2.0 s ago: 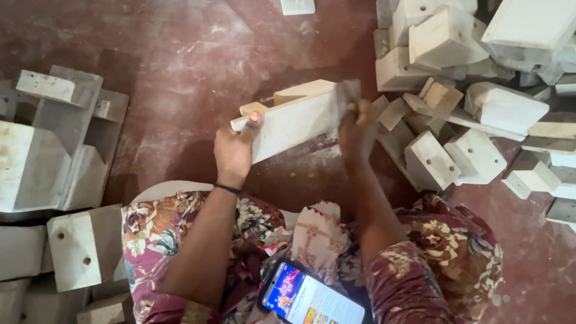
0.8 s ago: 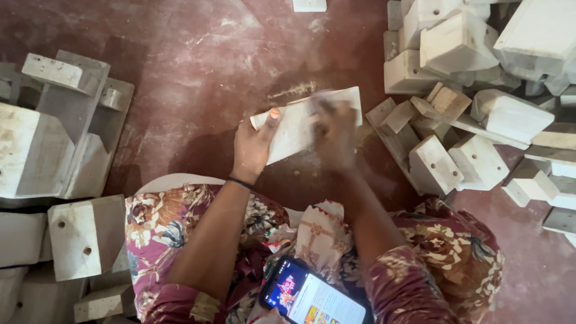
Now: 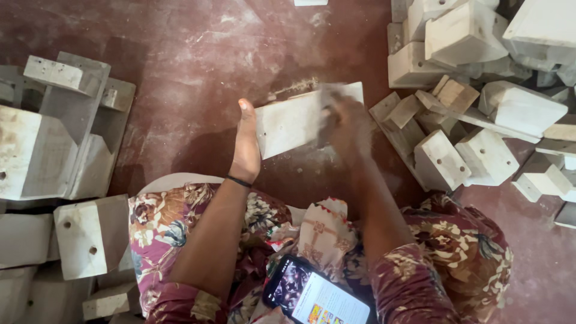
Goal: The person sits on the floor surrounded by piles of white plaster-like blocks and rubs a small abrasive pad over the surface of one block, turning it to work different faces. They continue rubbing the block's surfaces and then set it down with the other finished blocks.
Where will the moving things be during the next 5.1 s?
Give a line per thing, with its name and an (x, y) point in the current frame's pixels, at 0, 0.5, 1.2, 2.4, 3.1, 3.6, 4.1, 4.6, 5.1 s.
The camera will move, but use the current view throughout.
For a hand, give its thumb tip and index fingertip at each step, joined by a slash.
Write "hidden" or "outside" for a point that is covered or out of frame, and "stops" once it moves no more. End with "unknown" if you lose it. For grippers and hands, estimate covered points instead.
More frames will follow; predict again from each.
small grey abrasive pad: (330, 99) (363, 96) (316, 100) (361, 88) (279, 117) (268, 129) (334, 95) (347, 91) (358, 91)
left hand: (240, 106)/(275, 105) (257, 102)/(270, 115) (253, 102)/(271, 109) (264, 107)/(271, 120) (267, 107)/(274, 108) (231, 101)/(269, 104) (249, 102)/(270, 107) (280, 107)/(280, 105) (270, 110)/(282, 111)
right hand: (329, 111)/(326, 98) (354, 106)/(353, 83) (305, 129)/(303, 114) (341, 101)/(353, 76) (290, 140)/(290, 110) (277, 155)/(271, 130) (312, 123)/(310, 108) (326, 101)/(350, 77) (337, 93)/(352, 69)

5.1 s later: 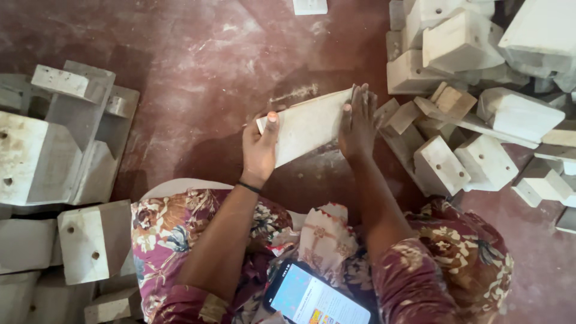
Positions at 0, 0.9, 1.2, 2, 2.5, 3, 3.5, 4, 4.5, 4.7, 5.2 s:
small grey abrasive pad: (357, 97) (301, 110) (362, 100) (371, 103) (317, 106) (329, 109) (542, 144) (497, 160) (501, 128) (490, 135) (499, 135)
white block piece on a flat base plate: (308, 124) (304, 117) (312, 115) (301, 104) (297, 109) (300, 112) (351, 132) (552, 94) (525, 93) (514, 96) (514, 96)
left hand: (271, 116)/(283, 118) (261, 111)/(240, 90) (316, 179)/(293, 107) (280, 115)/(249, 112) (263, 110)/(250, 120) (271, 118)/(255, 119) (270, 108)/(272, 114) (484, 53)/(439, 60) (450, 50)/(417, 62) (358, 53)/(347, 57) (103, 151)/(46, 126)
right hand: (337, 99)/(352, 76) (305, 135)/(308, 107) (354, 98)/(365, 80) (378, 94)/(376, 84) (319, 115)/(317, 96) (339, 139)/(331, 111) (518, 161)/(529, 147) (509, 156)/(508, 141) (502, 119)/(515, 110) (503, 126)/(497, 126) (507, 119)/(503, 112)

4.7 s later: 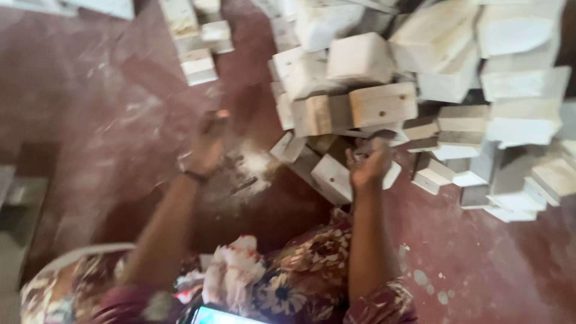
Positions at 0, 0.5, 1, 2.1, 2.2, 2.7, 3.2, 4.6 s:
small grey abrasive pad: (371, 144) (382, 142) (392, 139) (267, 163) (270, 165) (294, 151) (231, 150) (194, 165)
stained white block piece with two holes: hidden outside outside (226, 184) (227, 181) (214, 160) (171, 168) (197, 170)
left hand: (228, 105)/(230, 110) (13, 243)/outside outside (207, 181)/(221, 184) (209, 179)/(224, 177) (203, 197)/(173, 141) (203, 200)/(153, 139) (210, 200)/(180, 160)
right hand: (376, 134)/(373, 135) (381, 128)/(377, 124) (424, 131)/(396, 140) (260, 167)/(262, 155) (268, 157)/(265, 157) (296, 131)/(288, 119) (231, 161)/(234, 148) (201, 187)/(198, 164)

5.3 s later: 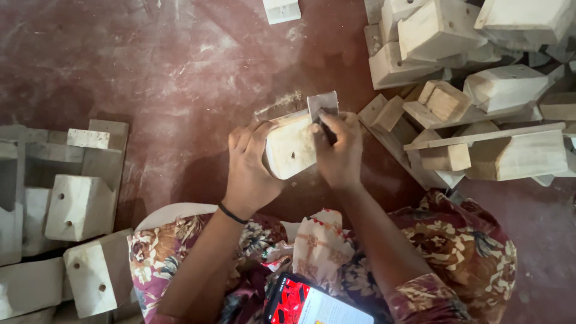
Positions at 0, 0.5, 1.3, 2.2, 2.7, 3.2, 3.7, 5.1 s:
small grey abrasive pad: (323, 108) (298, 120) (317, 109) (325, 117) (331, 109) (329, 111) (312, 117) (309, 110)
left hand: (291, 166)/(273, 124) (290, 161)/(281, 126) (283, 156)/(273, 117) (281, 156)/(268, 116) (288, 163)/(278, 119) (291, 160)/(285, 121) (288, 164)/(291, 127) (289, 160)/(294, 125)
right hand: (307, 132)/(313, 117) (313, 141)/(305, 125) (326, 134)/(311, 115) (310, 122)/(329, 108) (316, 119)/(337, 95) (321, 110)/(331, 100) (322, 107)/(326, 101) (334, 108)/(328, 94)

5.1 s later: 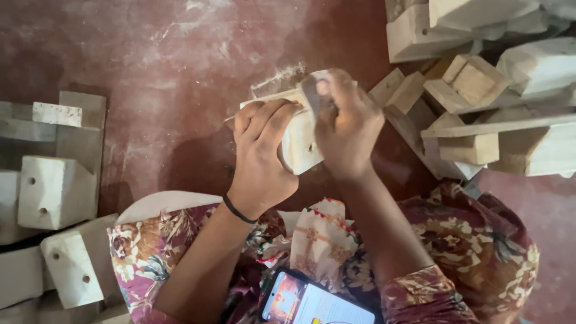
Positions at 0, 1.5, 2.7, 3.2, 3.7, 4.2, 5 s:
small grey abrasive pad: (315, 88) (328, 88) (288, 115) (318, 96) (317, 97) (318, 98) (327, 98)
stained white block piece with two holes: (299, 129) (301, 124) (277, 98) (283, 102) (283, 103) (287, 108) (291, 109)
left hand: (289, 147)/(296, 107) (291, 144)/(284, 98) (267, 116)/(242, 75) (272, 125)/(255, 78) (275, 121)/(257, 73) (268, 128)/(264, 80) (273, 128)/(269, 81)
right hand: (344, 87)/(338, 70) (336, 87)/(335, 75) (313, 106)/(304, 88) (324, 97)/(322, 78) (329, 101)/(322, 79) (331, 103)/(324, 81) (332, 96)/(327, 84)

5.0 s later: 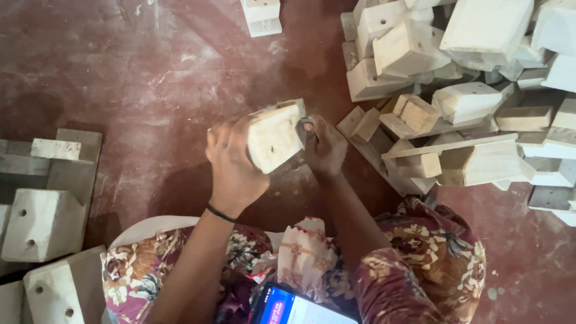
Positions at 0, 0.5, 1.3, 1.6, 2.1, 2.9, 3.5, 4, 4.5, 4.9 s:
small grey abrasive pad: (303, 130) (302, 128) (302, 144) (288, 143) (302, 132) (303, 130) (306, 132) (278, 147) (279, 148) (283, 148)
left hand: (259, 155)/(255, 116) (259, 155)/(254, 122) (260, 162)/(251, 132) (257, 159)/(249, 125) (264, 152)/(249, 116) (273, 155)/(255, 119) (272, 169)/(270, 126) (273, 174)/(267, 127) (271, 169)/(267, 128) (273, 174)/(269, 122)
right hand: (307, 128)/(302, 119) (304, 134)/(304, 116) (300, 140)/(297, 135) (293, 139)/(292, 130) (300, 129)/(300, 119) (303, 130)/(303, 123) (308, 127)/(309, 123) (295, 133)/(296, 123) stops

